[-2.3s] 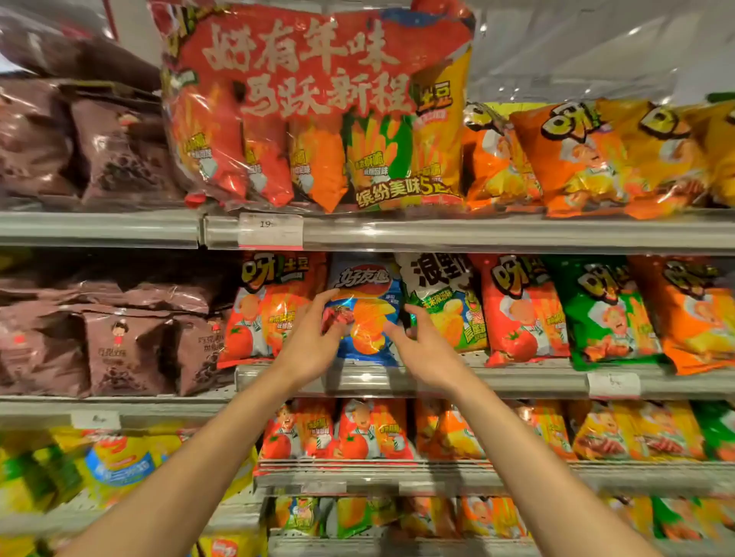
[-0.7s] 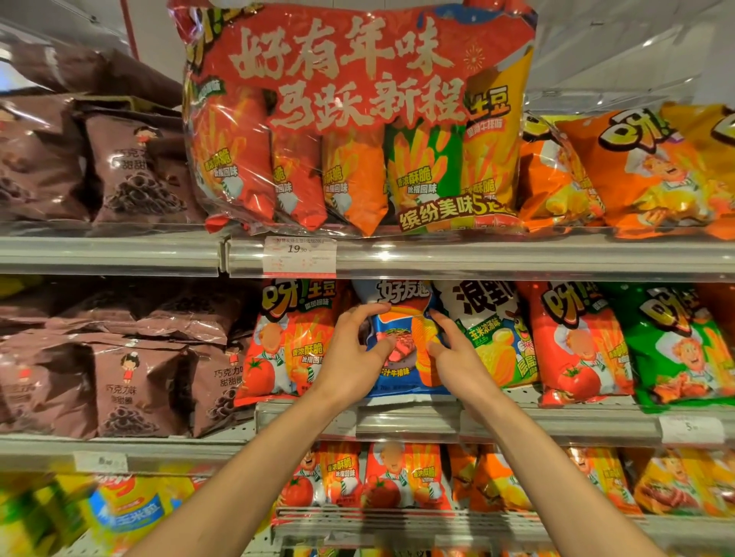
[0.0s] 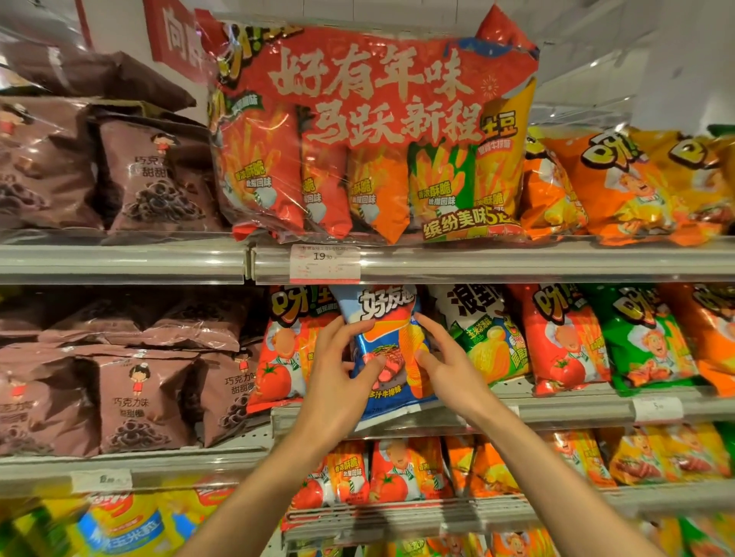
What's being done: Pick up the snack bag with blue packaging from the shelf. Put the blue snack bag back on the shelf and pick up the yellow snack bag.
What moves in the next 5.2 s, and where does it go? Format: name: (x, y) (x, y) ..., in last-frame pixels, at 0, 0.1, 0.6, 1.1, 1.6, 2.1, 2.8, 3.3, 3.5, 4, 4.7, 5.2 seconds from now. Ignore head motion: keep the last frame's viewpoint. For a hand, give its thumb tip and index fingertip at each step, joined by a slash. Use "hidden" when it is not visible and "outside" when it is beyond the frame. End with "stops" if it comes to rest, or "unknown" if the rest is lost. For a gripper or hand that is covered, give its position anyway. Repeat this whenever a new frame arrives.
blue potato chip bag: (385, 350) (385, 350) (473, 374) outside outside outside outside outside outside outside outside outside
left hand: (381, 356)/(375, 322) (382, 360)/(375, 326) (470, 396)/(467, 360) outside outside outside outside outside outside outside outside outside
right hand: (419, 348)/(414, 313) (422, 354)/(418, 318) (512, 384)/(507, 341) outside outside outside outside outside outside outside outside outside

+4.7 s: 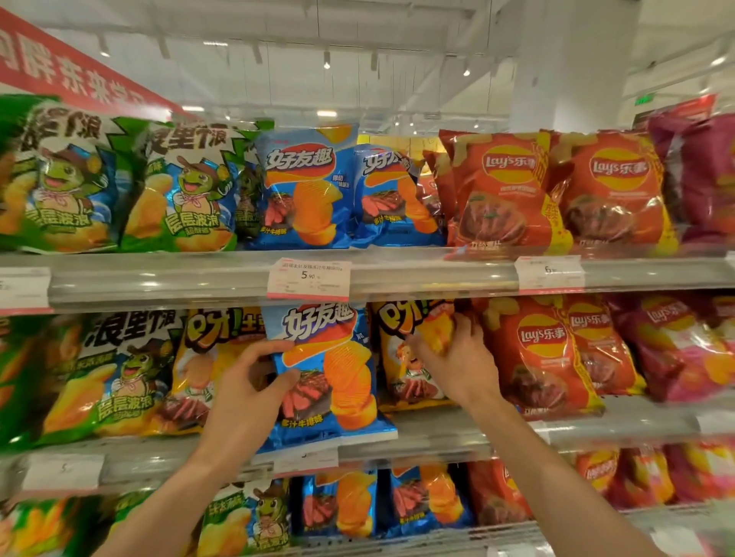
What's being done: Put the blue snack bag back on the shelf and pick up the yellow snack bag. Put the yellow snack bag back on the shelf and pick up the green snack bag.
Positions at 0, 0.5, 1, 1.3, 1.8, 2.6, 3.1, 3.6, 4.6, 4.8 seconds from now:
blue potato chip bag: (325, 373) (365, 366) (423, 357) (427, 357) (445, 349) stops
yellow potato stick bag: (416, 351) (488, 370) (550, 382) (546, 387) (419, 415) outside outside outside outside outside
left hand: (296, 370)/(297, 348) (345, 364)/(345, 341) (415, 356)/(412, 338) (421, 355)/(411, 326) (411, 418)/(378, 372) outside outside outside outside outside
right hand: (410, 335)/(453, 319) (484, 353)/(533, 327) (554, 377)/(596, 355) (559, 379)/(582, 362) (437, 404)/(451, 372) outside outside outside outside outside

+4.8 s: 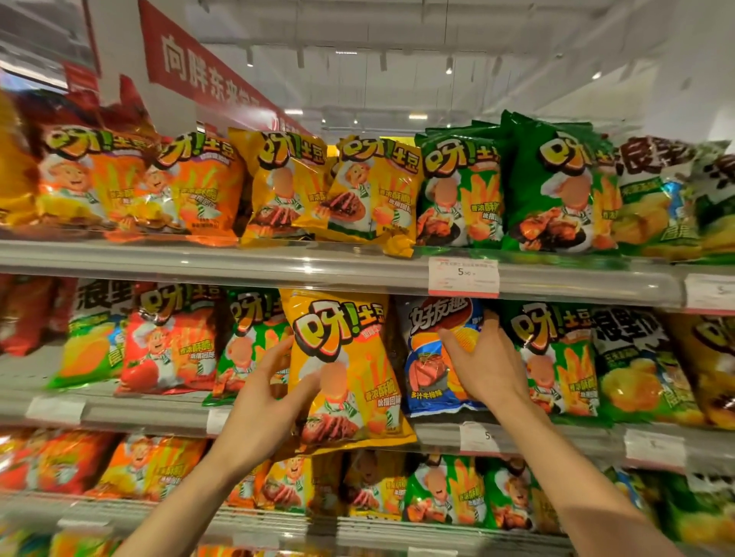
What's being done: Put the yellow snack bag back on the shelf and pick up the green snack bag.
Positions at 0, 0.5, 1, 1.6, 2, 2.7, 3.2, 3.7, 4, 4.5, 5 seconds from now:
yellow potato stick bag: (345, 370) (415, 364) (444, 356) (432, 349) stops
blue potato chip bag: (444, 354) (537, 389) (576, 399) (510, 411) (568, 434) outside outside outside outside outside outside
left hand: (321, 372)/(299, 332) (407, 353)/(379, 318) (441, 352)/(411, 335) (500, 412)/(470, 348) (588, 450)/(538, 370) outside outside outside outside outside outside
right hand: (443, 329)/(482, 324) (543, 363)/(582, 344) (593, 375)/(628, 358) (528, 379)/(562, 361) (615, 404)/(635, 381) outside outside outside outside outside outside

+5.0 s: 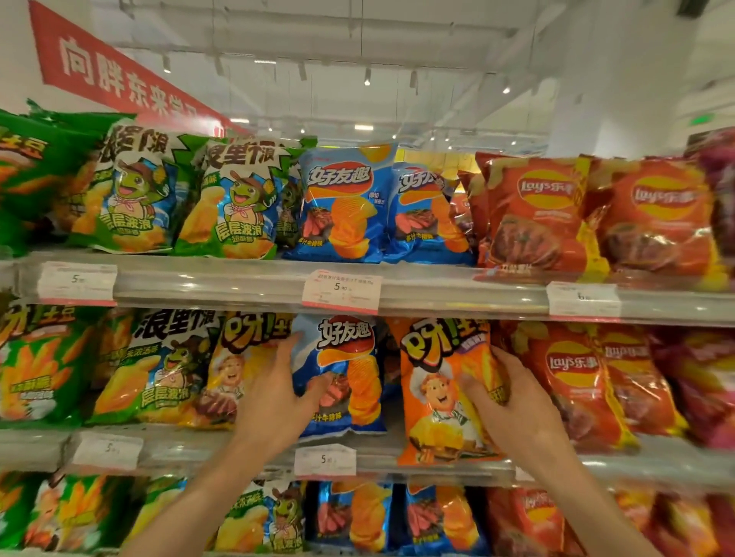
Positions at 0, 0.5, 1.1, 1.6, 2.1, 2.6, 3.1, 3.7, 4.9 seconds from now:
blue potato chip bag: (341, 373) (369, 369) (395, 364) stops
orange potato stick bag: (448, 390) (490, 401) (350, 434) outside outside outside outside outside outside
left hand: (330, 372)/(304, 335) (361, 386)/(335, 345) (329, 441)/(306, 383) outside outside outside outside outside outside
right hand: (463, 372)/(491, 344) (513, 391)/(533, 364) (379, 425)/(396, 386) outside/(22, 437) outside outside outside outside outside

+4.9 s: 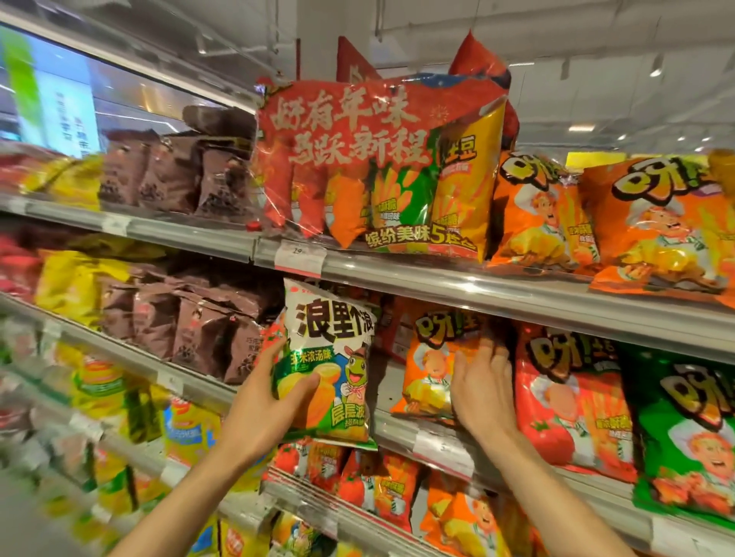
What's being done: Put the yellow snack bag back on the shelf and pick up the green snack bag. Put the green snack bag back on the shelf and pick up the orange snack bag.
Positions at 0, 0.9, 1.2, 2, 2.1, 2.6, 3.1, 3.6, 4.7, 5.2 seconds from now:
orange potato stick bag: (442, 362) (459, 356) stops
green and white corn snack bag: (327, 365) (373, 400) (438, 433) outside outside hidden hidden hidden hidden hidden
left hand: (316, 374)/(291, 336) (347, 413)/(324, 369) (414, 453)/(389, 402) unknown
right hand: (462, 356)/(483, 344) (401, 401)/(425, 351) (456, 442)/(484, 383) unknown

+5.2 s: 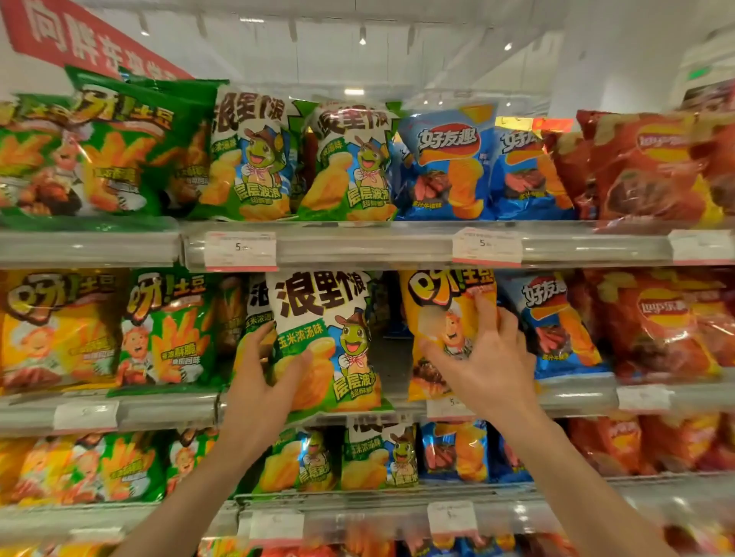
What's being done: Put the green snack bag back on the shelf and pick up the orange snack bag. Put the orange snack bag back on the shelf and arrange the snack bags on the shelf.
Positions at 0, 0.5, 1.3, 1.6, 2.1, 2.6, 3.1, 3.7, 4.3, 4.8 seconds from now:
green and white corn snack bag: (324, 345) (374, 322) (381, 302) (381, 302) (381, 302) hidden hidden hidden hidden hidden
yellow potato stick bag: (450, 333) (512, 345) (412, 370) (326, 392) outside outside outside outside outside outside
left hand: (309, 352)/(276, 319) (378, 324)/(334, 303) (393, 346)/(374, 333) (293, 370)/(279, 358) outside outside outside outside outside outside
right hand: (422, 339)/(477, 292) (493, 359)/(548, 315) (416, 394)/(445, 317) (334, 397)/(365, 330) outside outside outside outside outside outside

